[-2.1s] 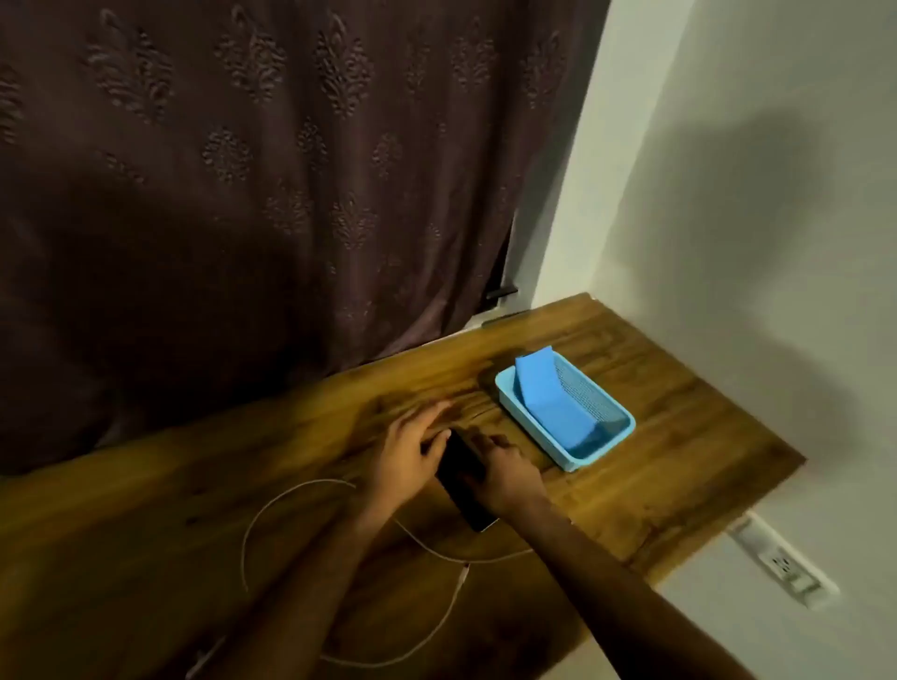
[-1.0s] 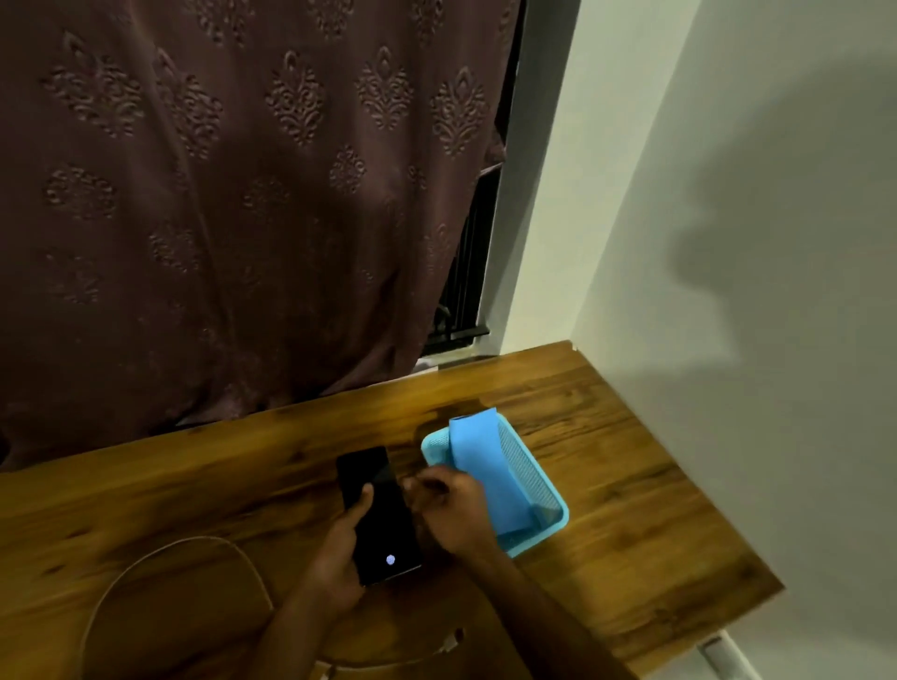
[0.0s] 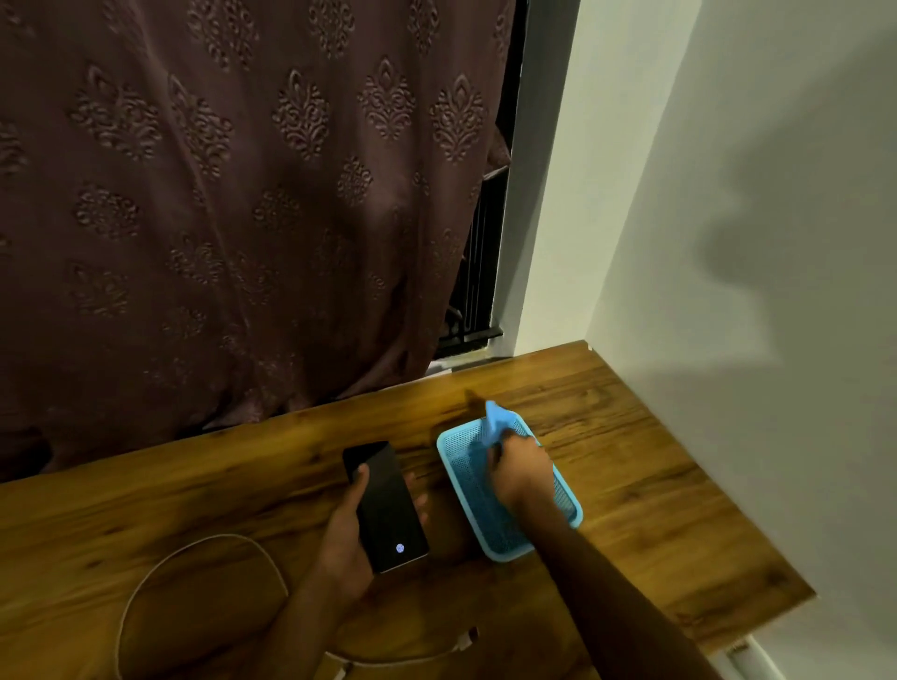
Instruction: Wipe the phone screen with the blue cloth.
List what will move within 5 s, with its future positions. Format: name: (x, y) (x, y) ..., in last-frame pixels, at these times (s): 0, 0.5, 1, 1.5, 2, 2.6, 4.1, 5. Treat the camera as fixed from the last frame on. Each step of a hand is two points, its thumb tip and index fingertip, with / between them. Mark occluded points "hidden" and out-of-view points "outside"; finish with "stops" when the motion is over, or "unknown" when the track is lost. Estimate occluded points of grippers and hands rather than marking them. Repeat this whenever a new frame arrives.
black smartphone: (387, 508) (396, 507) (394, 500) (367, 495) (366, 497) (376, 492) (371, 475) (369, 498)
blue cloth: (496, 432) (479, 443) (416, 470) (365, 468) (366, 461) (376, 434) (400, 487) (359, 420)
left hand: (373, 470)/(406, 481) (375, 465)/(416, 474) (367, 459)/(412, 468) (340, 457)/(392, 463) (339, 450)/(394, 459) (348, 453)/(397, 457) (332, 443)/(389, 455) (357, 462)/(396, 458)
right hand: (497, 443)/(500, 450) (497, 444)/(492, 426) (422, 480)/(408, 426) (381, 502)/(354, 458) (393, 510)/(342, 465) (393, 482)/(350, 437) (415, 535)/(379, 467) (382, 455)/(342, 408)

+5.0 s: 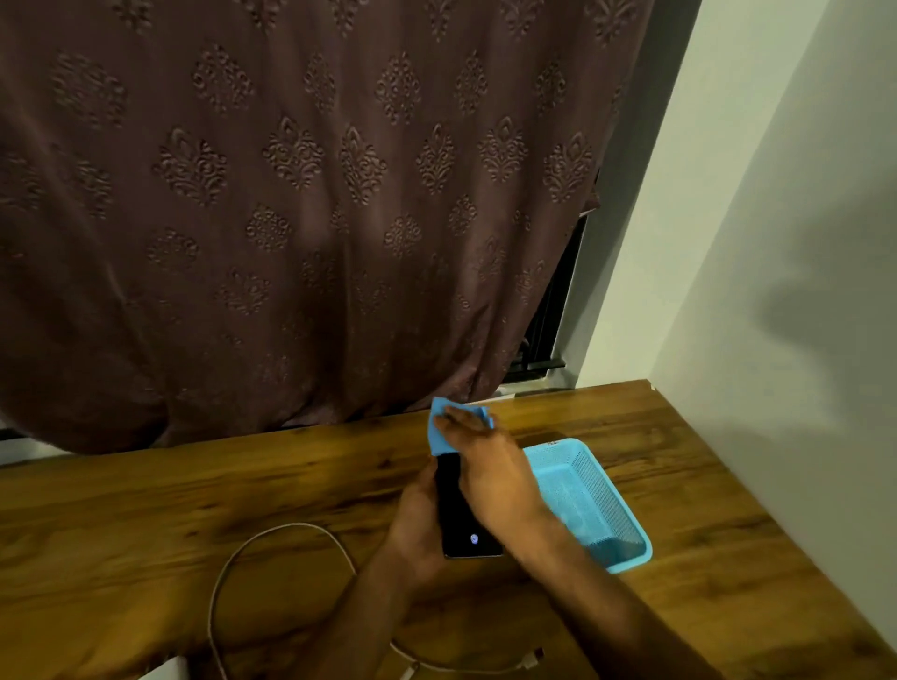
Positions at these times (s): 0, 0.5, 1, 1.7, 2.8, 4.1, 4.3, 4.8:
black smartphone: (457, 498) (445, 499) (431, 473) (445, 467) (472, 503) (472, 519) (473, 511) (460, 494)
blue cloth: (453, 425) (438, 424) (439, 435) (448, 471) (477, 552) (485, 464) (488, 505) (490, 491)
left hand: (448, 463)/(484, 464) (427, 463)/(465, 459) (421, 444)/(457, 443) (433, 443)/(476, 446) (439, 477)/(501, 499) (448, 484)/(487, 489) (448, 477)/(497, 496) (438, 468)/(492, 482)
right hand: (472, 459)/(439, 412) (452, 452)/(418, 403) (456, 471)/(421, 422) (457, 514)/(428, 470) (492, 612)/(456, 548) (497, 504)/(474, 453) (495, 561)/(473, 498) (494, 541)/(479, 479)

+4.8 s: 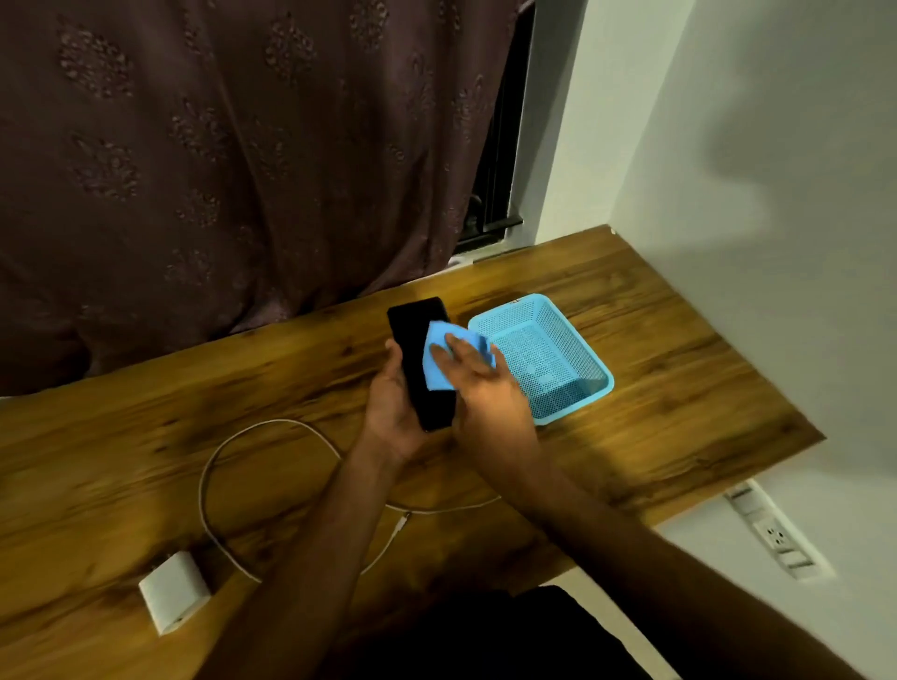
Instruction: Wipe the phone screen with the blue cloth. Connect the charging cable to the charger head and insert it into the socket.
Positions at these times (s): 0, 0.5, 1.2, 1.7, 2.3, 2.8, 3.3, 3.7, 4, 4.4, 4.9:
black smartphone: (423, 363) (426, 368) (444, 387) (446, 388) (443, 394) (389, 401) (390, 414) (394, 419) stops
blue cloth: (453, 355) (453, 416) (466, 430) (443, 373) (441, 351) (446, 400) (437, 387) (447, 393) (448, 393) (448, 386) (457, 397)
white charger head: (174, 592) (174, 592) (174, 592) (174, 592) (174, 592) (174, 592) (174, 592) (174, 592) (174, 592) (174, 592) (155, 588)
left hand: (396, 342)/(455, 346) (395, 347)/(467, 367) (410, 367)/(477, 377) (421, 362)/(462, 363) (416, 364)/(453, 362) (356, 376)/(399, 385) (362, 385)/(373, 400) (365, 394)/(372, 399) (372, 402)/(373, 403) (362, 422)/(368, 413) (206, 565)/(172, 547)
right hand: (463, 400)/(440, 345) (475, 462)/(437, 415) (499, 456)/(450, 429) (461, 413)/(424, 373) (463, 391)/(424, 347) (469, 366)/(458, 354) (459, 389)/(464, 374) (475, 408)/(476, 384) (476, 419)/(475, 389) (458, 423)/(455, 395) (282, 564)/(271, 551)

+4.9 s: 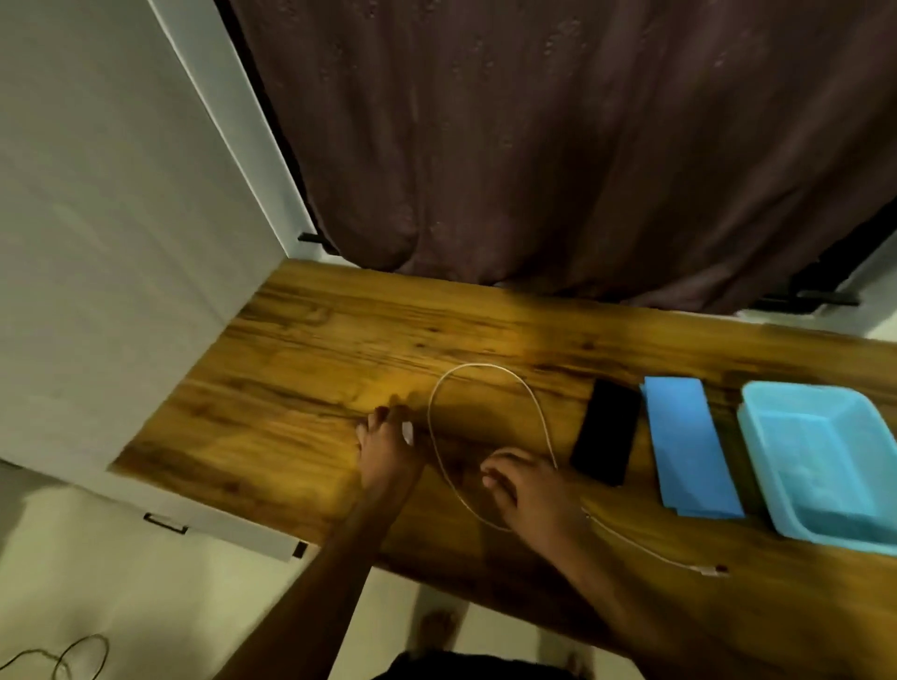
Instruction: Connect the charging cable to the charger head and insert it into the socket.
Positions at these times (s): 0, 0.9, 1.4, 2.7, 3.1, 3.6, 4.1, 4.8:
white charger head: (388, 435) (469, 455) (508, 435) (524, 402) (515, 419) (513, 414) (523, 418) (531, 426)
white charging cable: (453, 370) (453, 370) (491, 342) (449, 386) (448, 385) (437, 397) (430, 408) (429, 413)
left hand: (427, 442)/(411, 415) (489, 443)/(490, 442) (525, 419)/(519, 412) (540, 383)/(528, 374) (526, 395)/(515, 392) (522, 395)/(511, 389) (533, 405)/(523, 396) (545, 419)/(533, 388)
right hand: (484, 477)/(477, 463) (551, 459)/(557, 453) (698, 542)/(713, 541) (527, 442)/(535, 434) (521, 451)/(523, 450) (532, 440)/(525, 467) (529, 446)/(523, 470) (537, 458)/(529, 463)

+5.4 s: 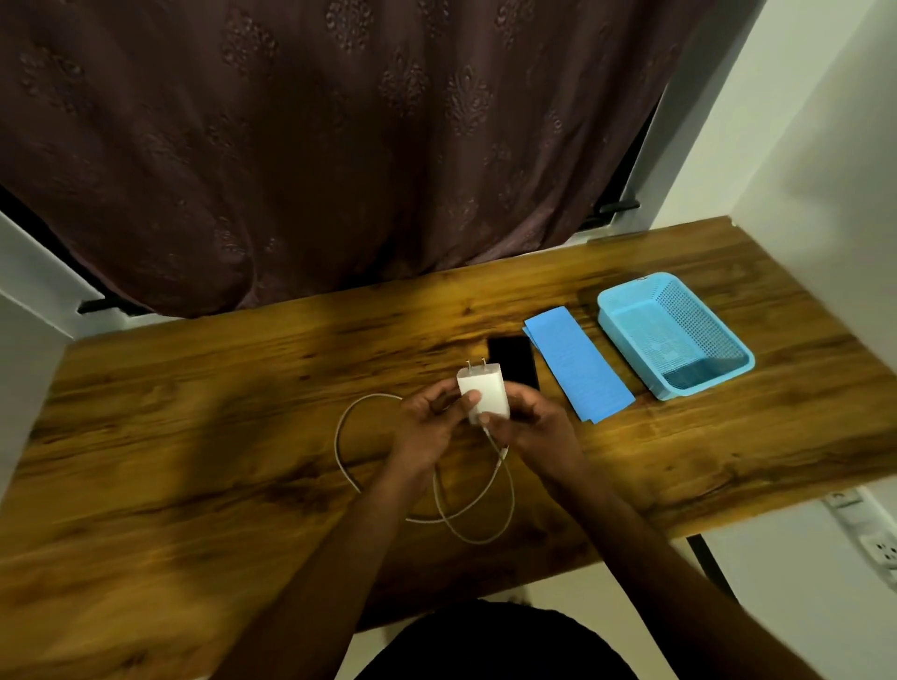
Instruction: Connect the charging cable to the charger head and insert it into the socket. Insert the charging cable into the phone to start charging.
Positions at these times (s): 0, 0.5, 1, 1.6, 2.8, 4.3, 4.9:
white charger head: (484, 393) (567, 381) outside (871, 573) (879, 563) stops
white charging cable: (343, 470) (329, 427) (787, 624) (766, 580) outside outside (790, 406)
left hand: (478, 398)/(470, 380) (538, 403)/(540, 382) outside/(894, 565) (851, 546)/(863, 521) (843, 547)/(853, 524) outside (733, 402)/(733, 399)
right hand: (484, 418)/(493, 386) (558, 400)/(553, 391) outside (866, 576)/(853, 569) (870, 564)/(873, 561) outside (838, 426)/(815, 417)

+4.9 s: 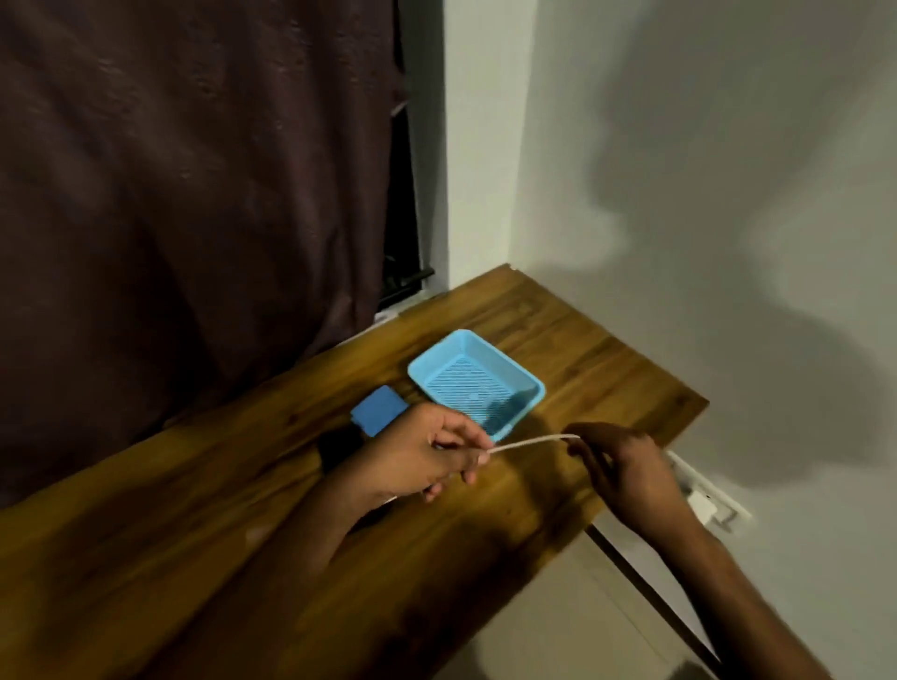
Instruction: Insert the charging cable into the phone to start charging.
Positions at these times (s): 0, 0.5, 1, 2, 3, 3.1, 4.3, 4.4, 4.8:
black smartphone: (341, 451) (341, 451) (341, 451) (350, 479) (319, 466) (312, 468) (296, 472) stops
white charging cable: (533, 440) (401, 474) (461, 521) (461, 548) (463, 551) (463, 551) (475, 567) (476, 567) (493, 581)
left hand: (484, 457)/(487, 452) (298, 515)/(303, 512) (321, 467)/(323, 453) (331, 441)/(331, 457) (326, 434)/(322, 453) (318, 436)/(318, 453) (301, 435)/(280, 462) (302, 437)/(286, 461) (300, 442)/(298, 461)
right hand: (573, 442)/(560, 438) (508, 460)/(494, 465) (331, 462)/(319, 472) (370, 439)/(364, 456) (356, 464)/(362, 469) (352, 467)/(356, 470) (339, 499)/(349, 504) (342, 499)/(350, 504) (329, 483)/(337, 489)

